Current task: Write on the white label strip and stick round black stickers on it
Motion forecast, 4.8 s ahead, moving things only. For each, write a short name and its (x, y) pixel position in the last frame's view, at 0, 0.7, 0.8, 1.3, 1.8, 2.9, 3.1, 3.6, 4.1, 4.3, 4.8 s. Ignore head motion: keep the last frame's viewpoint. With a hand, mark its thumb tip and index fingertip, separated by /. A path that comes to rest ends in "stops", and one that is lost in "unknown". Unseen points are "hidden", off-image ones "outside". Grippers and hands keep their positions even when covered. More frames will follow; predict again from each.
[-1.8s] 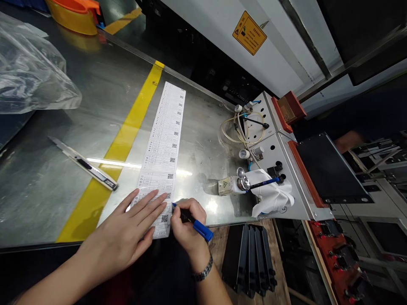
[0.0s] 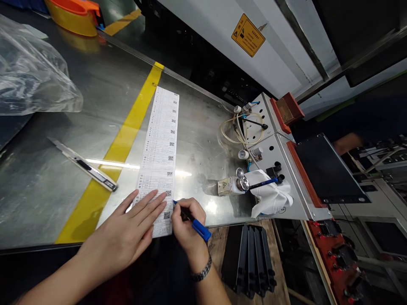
white label strip: (160, 158) (162, 163) (160, 162) (159, 162) (159, 162) (163, 167) (163, 167) (163, 167) (163, 167) (158, 173) (157, 172)
left hand: (157, 226)/(171, 203) (156, 225)/(168, 203) (155, 226)/(169, 205) (153, 225)/(167, 204) (153, 226)/(167, 204) (158, 226)/(169, 204) (154, 226)/(168, 204) (154, 226)/(168, 204) (153, 225)/(167, 204) (148, 226)/(163, 216) (155, 228)/(168, 206)

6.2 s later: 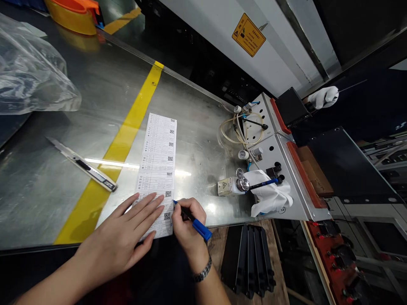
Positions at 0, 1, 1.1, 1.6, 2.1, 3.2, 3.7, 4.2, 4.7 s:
white label strip: (157, 172) (161, 177) (161, 177) (161, 177) (161, 177) (158, 185) (158, 184) (158, 184) (156, 192)

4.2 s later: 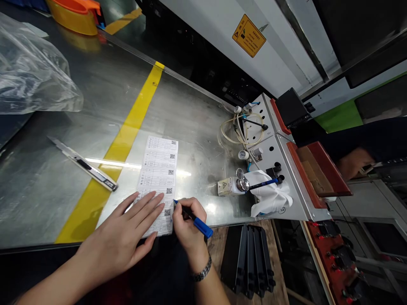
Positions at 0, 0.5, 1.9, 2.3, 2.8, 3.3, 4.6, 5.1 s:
white label strip: (158, 184) (156, 192) (155, 192) (155, 192) (152, 200) stops
left hand: (155, 228)/(168, 204) (153, 226)/(168, 204) (157, 228)/(172, 204) (155, 228)/(170, 204) (143, 225)/(164, 215) (156, 232)/(172, 207) (150, 230)/(168, 209) (149, 231)/(167, 209)

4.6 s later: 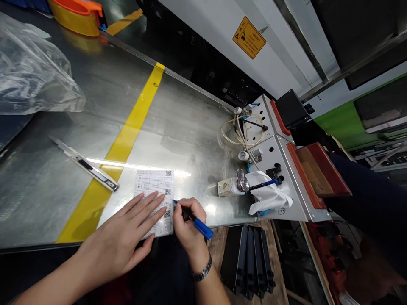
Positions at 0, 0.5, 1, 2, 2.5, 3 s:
white label strip: (155, 202) (155, 202) (155, 202) (154, 194) stops
blue marker pen: (194, 220) (194, 221) (200, 216) hidden hidden (168, 243)
blue marker cap: hidden hidden hidden hidden outside (116, 239)
right hand: (179, 205)/(177, 208) (179, 207)/(177, 209) (187, 202)/(184, 201) unknown

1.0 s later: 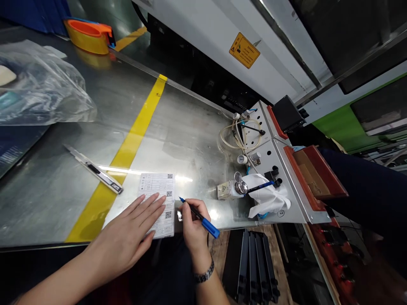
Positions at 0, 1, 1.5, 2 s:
white label strip: (157, 203) (156, 197) stops
blue marker pen: (200, 218) hidden hidden (169, 244)
blue marker cap: hidden hidden outside (122, 236)

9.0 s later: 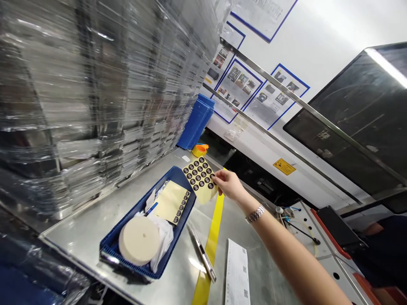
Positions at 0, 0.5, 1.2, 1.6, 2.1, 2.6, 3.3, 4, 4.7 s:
yellow sheet of round black stickers: (201, 178) (261, 237) outside outside outside outside outside outside outside
round black sticker: hidden hidden hidden hidden hidden hidden outside (237, 248) (234, 251)
right hand: (212, 177)/(214, 180) (276, 241)/(274, 243) outside outside outside outside outside (239, 248)/(241, 251) (235, 251)/(238, 254)

